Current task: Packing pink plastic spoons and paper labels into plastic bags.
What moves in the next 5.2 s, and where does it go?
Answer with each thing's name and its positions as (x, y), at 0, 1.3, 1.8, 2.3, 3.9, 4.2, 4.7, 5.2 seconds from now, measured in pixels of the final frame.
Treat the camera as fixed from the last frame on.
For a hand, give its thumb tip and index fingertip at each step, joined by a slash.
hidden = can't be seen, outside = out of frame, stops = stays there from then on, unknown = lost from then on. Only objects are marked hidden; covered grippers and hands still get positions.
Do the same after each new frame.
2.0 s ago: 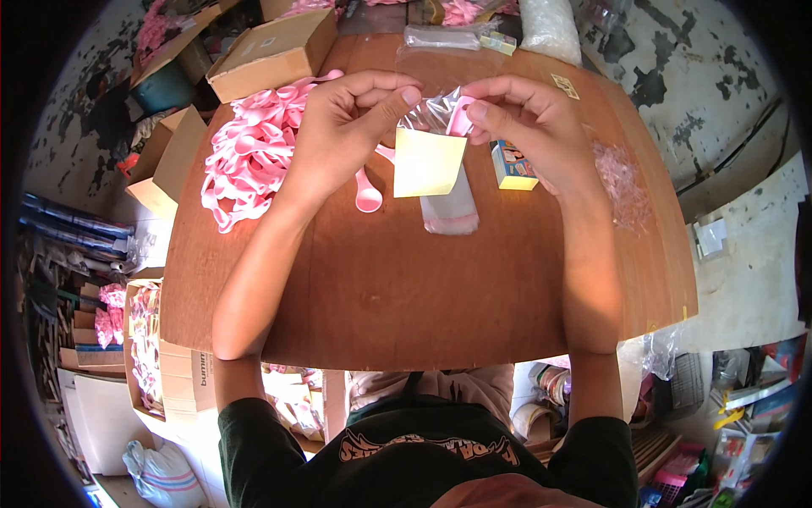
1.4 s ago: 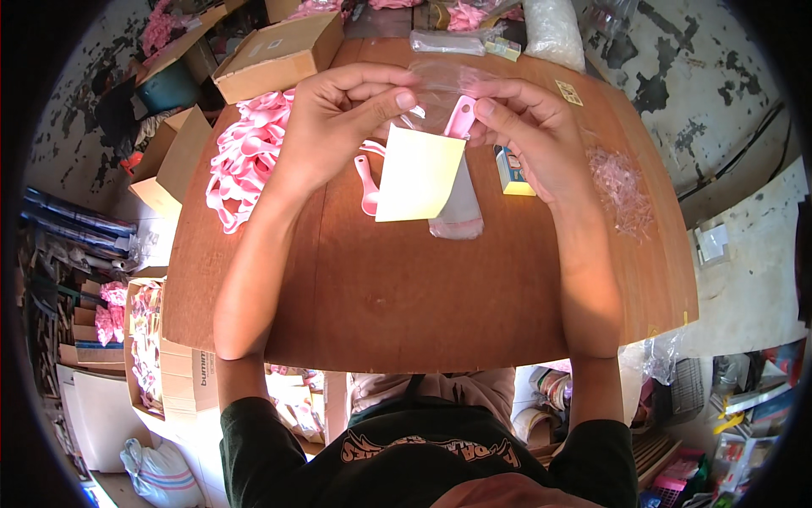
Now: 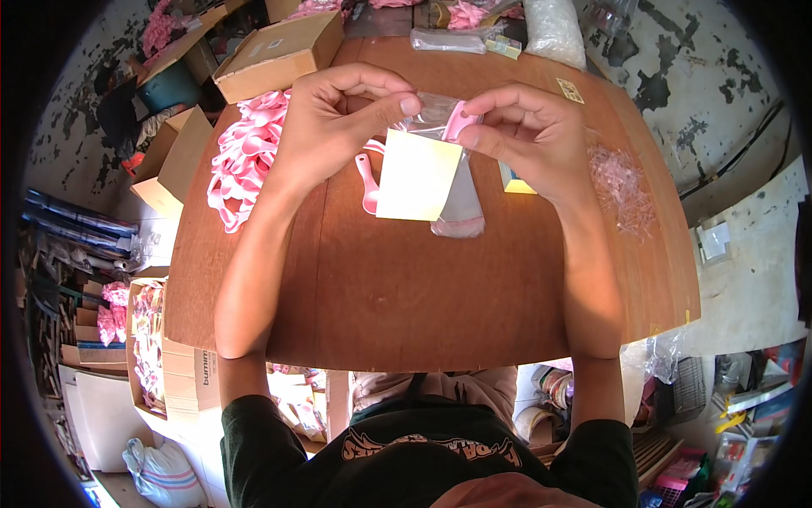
clear bag packed with pink spoon and yellow label: (421, 163) (310, 419) hidden hidden hidden hidden hidden hidden
clear plastic bag: (461, 206) (461, 206) (461, 206) (456, 187) (459, 217) (459, 221) (454, 223) (452, 193)
yellow-backed paper label: hidden hidden hidden hidden (491, 190) (484, 199) (488, 206) (494, 158)
left hand: (407, 100)/(410, 91) (290, 416)/(299, 401) (367, 370)/(380, 358) (441, 204)/(452, 195) (445, 208)/(451, 186) (446, 213)/(457, 188) (457, 216)/(468, 183) (473, 196)/(479, 163)
right hand: (467, 128)/(463, 112) (533, 95)/(528, 76) (468, 217)/(469, 208) (472, 211)/(473, 209) (527, 187)/(530, 178) (516, 191)/(517, 183) (516, 188)/(513, 182) (531, 131)/(524, 126)

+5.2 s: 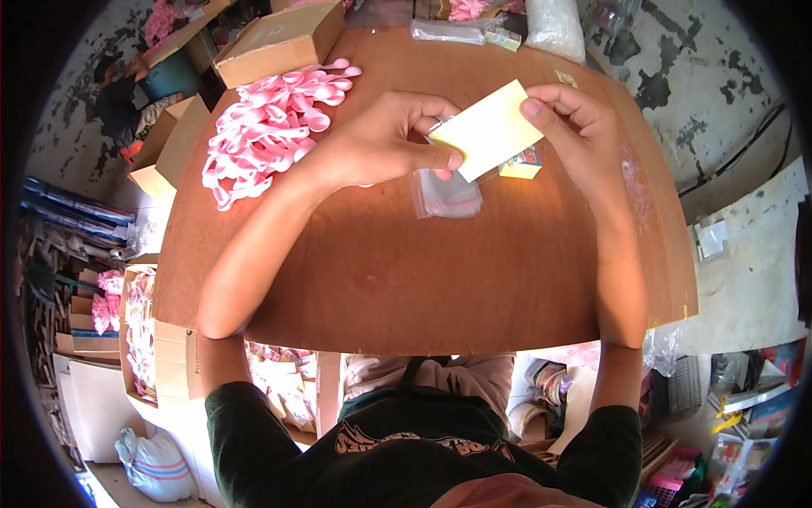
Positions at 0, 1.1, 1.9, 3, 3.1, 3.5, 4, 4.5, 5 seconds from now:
clear plastic bag: (441, 159) (444, 169) (460, 163) (450, 165) (438, 159) (390, 101) (409, 114) (433, 129) (445, 135)
yellow-backed paper label: (486, 131) (435, 178) (449, 183) (427, 194) (420, 178) (375, 126) (395, 134) (415, 151) (426, 163)
pink plastic spoon: (368, 155) (368, 155) (368, 155) (368, 155) (368, 155) (368, 155) (461, 111) (549, 81) (523, 85)
left hand: (464, 167)/(472, 137) (463, 154)/(469, 133) (464, 132)/(469, 131) (468, 168)/(478, 134) (451, 156)/(463, 122) (408, 94)/(405, 65) (432, 107)/(431, 83) (445, 136)/(451, 99) (454, 154)/(461, 107)
right hand: (524, 104)/(517, 100) (478, 169)/(463, 150) (487, 159)/(471, 150) (472, 183)/(462, 169) (481, 165)/(480, 141) (392, 146)/(384, 123) (340, 137)/(338, 108) (554, 63)/(542, 40) (536, 66)/(537, 38)

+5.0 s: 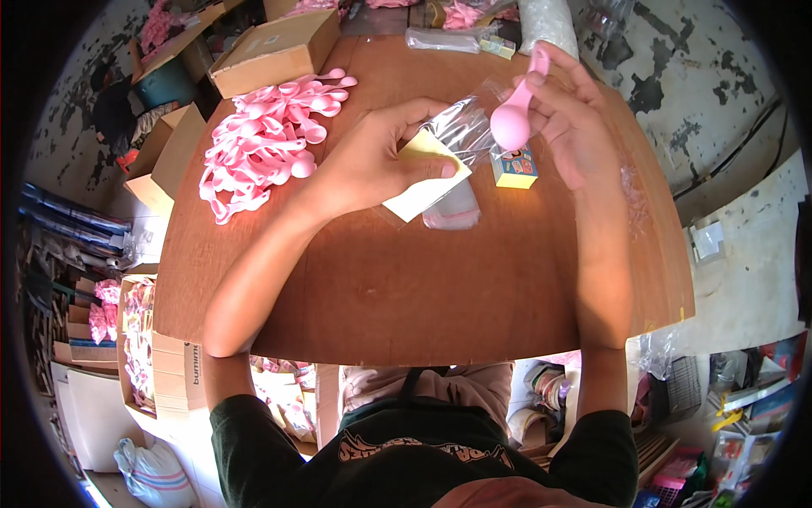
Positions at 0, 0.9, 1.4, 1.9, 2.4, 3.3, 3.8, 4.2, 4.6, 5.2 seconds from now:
clear plastic bag: (443, 149) (441, 157) (447, 146) (458, 177) (442, 199) (441, 148) (451, 178) (474, 152) (457, 176) (455, 171)
yellow-backed paper label: (424, 178) (431, 179) (438, 177) (452, 199) (432, 220) (425, 184) (441, 204) (470, 179) (454, 192) (455, 178)
pink plastic spoon: (520, 99) (483, 105) (468, 139) (482, 179) (473, 195) (462, 154) (476, 185) (490, 153) (474, 159) (475, 133)
left hand: (451, 168)/(458, 120) (459, 167)/(458, 100) (461, 165)/(451, 86) (460, 154)/(467, 122) (464, 168)/(472, 140) (436, 111)/(442, 80) (451, 143)/(457, 135) (469, 149)/(454, 87) (472, 197)/(478, 152) (461, 150)/(462, 116)
right hand: (533, 79)/(533, 49) (492, 96)/(518, 57) (490, 108)/(482, 104) (498, 141)/(485, 126) (486, 147)/(494, 136) (654, 99)/(639, 98) (555, 157)/(548, 145) (503, 104)/(502, 106) (488, 127)/(482, 121) (488, 131)/(479, 125)

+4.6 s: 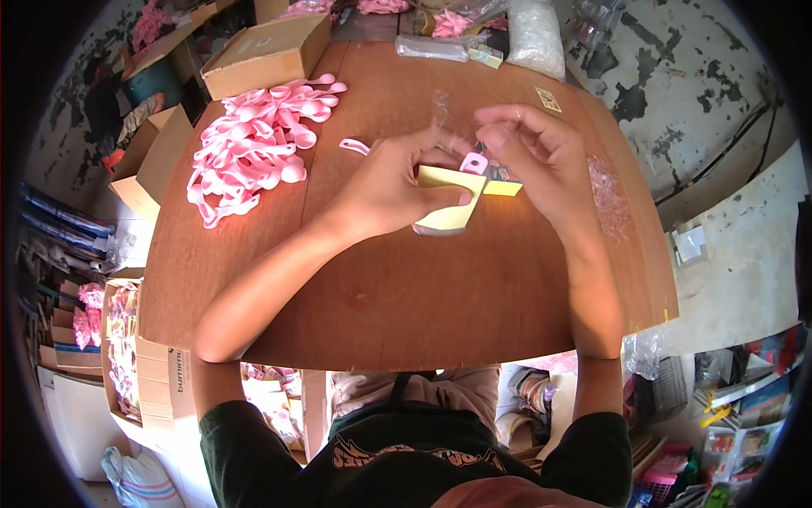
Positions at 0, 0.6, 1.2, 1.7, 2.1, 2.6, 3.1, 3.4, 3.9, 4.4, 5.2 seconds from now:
clear plastic bag: (452, 184) (451, 179) (452, 185) (453, 187) (451, 185) (446, 178) (388, 388) hidden hidden hidden hidden
yellow-backed paper label: (449, 199) (450, 186) (452, 195) (452, 195) (451, 194) (446, 189) (375, 389) hidden hidden hidden hidden
pink plastic spoon: (471, 168) (471, 144) (479, 145) (479, 145) (480, 148) (478, 141) (410, 392) hidden hidden hidden hidden
left hand: (465, 204)/(471, 161) (458, 158)/(458, 126) (432, 125)/(440, 113) (415, 130)/(441, 123) (414, 129)/(441, 125) (434, 153)/(441, 118) (351, 394)/(383, 371) (266, 410)/(268, 387) (394, 379)/(419, 357) (431, 208)/(440, 195) (417, 180)/(419, 168)
right hand: (484, 138)/(478, 131) (484, 141)/(474, 134) (499, 141)/(489, 131) (506, 151)/(489, 143) (507, 156)/(491, 147) (481, 180)/(487, 141) (520, 151)/(516, 131) (468, 197)/(467, 191) (451, 209)/(454, 207) (451, 216)/(455, 211) (519, 182)/(517, 175)

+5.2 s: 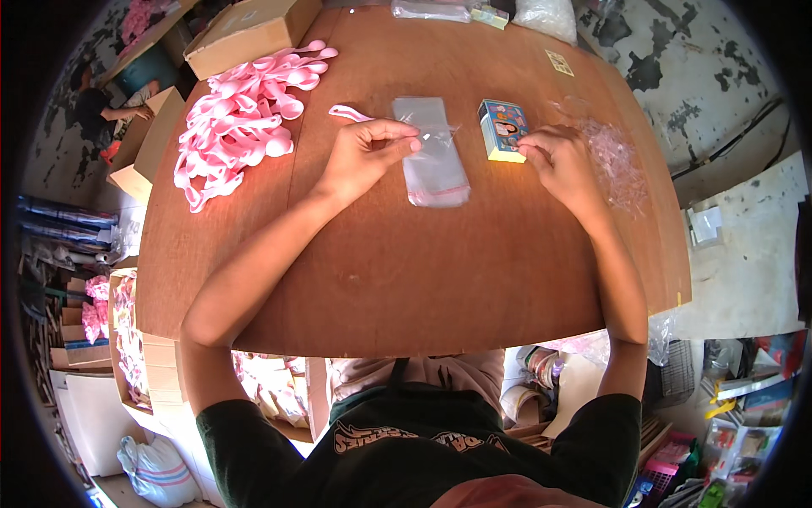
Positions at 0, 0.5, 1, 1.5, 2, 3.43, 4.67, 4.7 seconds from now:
clear plastic bag: (431, 146) (440, 162) (440, 178) (438, 177) (435, 176) (438, 92) (428, 121) (427, 121)
yellow-backed paper label: (506, 127) (496, 132) (473, 154) (474, 151) (464, 158) (455, 80) (410, 134) (408, 135)
left hand: (414, 146)/(415, 134) (425, 164)/(427, 132) (428, 175)/(434, 139) (426, 175)/(433, 138) (429, 177)/(435, 136) (455, 69)/(456, 48) (479, 70)/(484, 67) (479, 72)/(484, 69)
right hand: (529, 148)/(526, 140) (541, 136)/(539, 130) (513, 145)/(510, 142) (514, 144)/(512, 142) (503, 148)/(498, 148) (517, 48)/(510, 41) (475, 118)/(461, 100) (474, 118)/(463, 105)

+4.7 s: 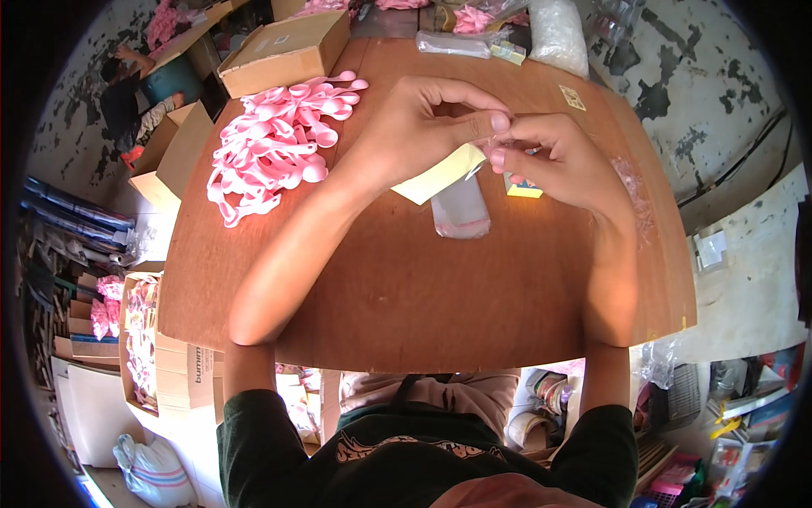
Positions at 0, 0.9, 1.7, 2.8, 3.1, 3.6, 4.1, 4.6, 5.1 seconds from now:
clear plastic bag: (457, 163) (401, 85) (449, 105) (479, 134) (490, 139) (498, 181) (484, 194) (468, 222) (513, 141)
yellow-backed paper label: (440, 174) (364, 112) (413, 134) (453, 168) (466, 162) (491, 216) (467, 223) (431, 242) (497, 191)
pink plastic spoon: hidden (371, 144) (557, 147) (523, 113) (519, 123) (500, 183) (488, 178) (490, 158) (492, 137)
left hand: (503, 121)/(506, 117) (378, 99)/(386, 73) (432, 131)/(439, 97) (470, 170)/(490, 116) (473, 173)/(492, 103) (490, 163)/(499, 106) (489, 149)/(502, 135) (480, 179)/(507, 173) (484, 96)/(495, 82)
right hand: (496, 161)/(487, 148) (381, 154)/(374, 140) (557, 128)/(548, 89) (549, 86)/(554, 71) (544, 93)/(543, 81) (526, 126)/(521, 116) (530, 127)/(525, 111) (530, 176)/(535, 169) (642, 141)/(635, 128)

